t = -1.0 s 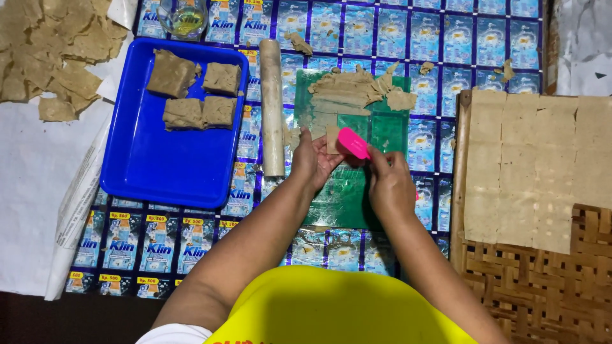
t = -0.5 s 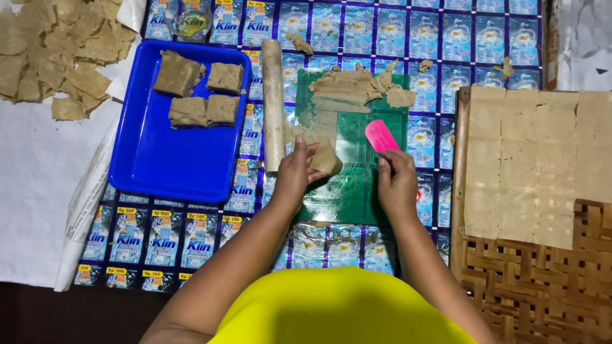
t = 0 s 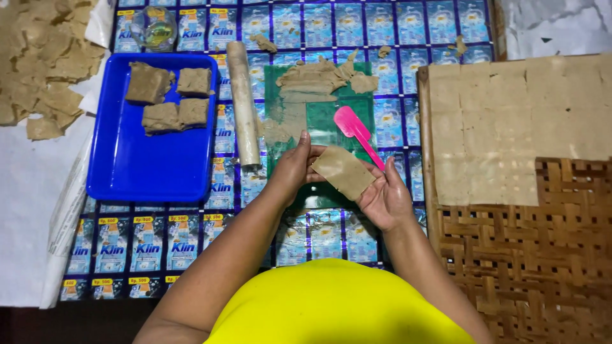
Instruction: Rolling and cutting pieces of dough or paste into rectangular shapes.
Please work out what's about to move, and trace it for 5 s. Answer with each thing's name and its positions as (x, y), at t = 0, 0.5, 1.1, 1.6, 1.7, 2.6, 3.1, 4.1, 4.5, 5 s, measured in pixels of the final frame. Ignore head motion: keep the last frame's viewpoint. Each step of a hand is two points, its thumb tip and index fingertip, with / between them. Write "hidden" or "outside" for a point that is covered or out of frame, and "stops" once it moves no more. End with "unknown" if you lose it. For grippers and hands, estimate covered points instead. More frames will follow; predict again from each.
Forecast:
pink plastic spatula: (360, 136) (360, 136) (360, 136) (360, 136) (360, 136) (351, 134) (311, 162) (246, 111) (277, 118) (373, 62)
thin rectangular dough piece: (342, 172) (494, 158) (554, 171) (556, 176) (557, 176) (536, 180) stops
clump of dough scraps: (314, 78) (314, 78) (314, 78) (314, 78) (314, 78) (314, 78) (314, 78) (314, 78) (314, 78) (300, 71)
thin ragged dough remnant: (285, 124) (285, 124) (285, 124) (285, 124) (285, 124) (285, 124) (285, 124) (265, 112) (294, 109) hidden
pale rolling pin: (243, 104) (243, 104) (243, 104) (243, 104) (243, 104) (243, 104) (243, 104) (194, 75) (183, 61) (183, 61)
left hand: (303, 132)/(329, 149) (338, 169)/(331, 149) (339, 171)/(330, 149) (340, 172)/(330, 149) (340, 172)/(330, 149) (296, 162)/(303, 142) (265, 167)/(267, 149) (238, 154)/(226, 126) (241, 148)/(229, 121) (268, 78)/(267, 55)
right hand: (394, 158)/(362, 162) (550, 151)/(523, 149) outside/(585, 176) (611, 185)/(585, 182) outside/(585, 177) (373, 172)/(376, 156) (338, 169)/(331, 161) (279, 128)/(273, 122) (313, 134)/(308, 130) (389, 94)/(395, 87)

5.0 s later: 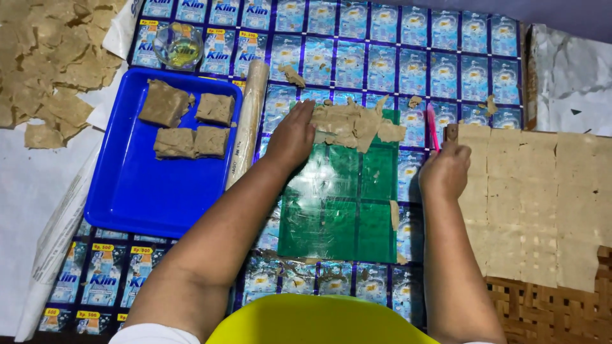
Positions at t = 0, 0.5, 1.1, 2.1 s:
clump of dough scraps: (346, 124) (340, 126) (340, 137) (339, 140)
left hand: (312, 126)/(314, 103) (331, 125)/(327, 110) (324, 136)/(324, 128) (328, 148)/(320, 127)
right hand: (432, 154)/(441, 148) (357, 123)/(356, 112) (355, 139)/(354, 127) (348, 149)/(360, 134)

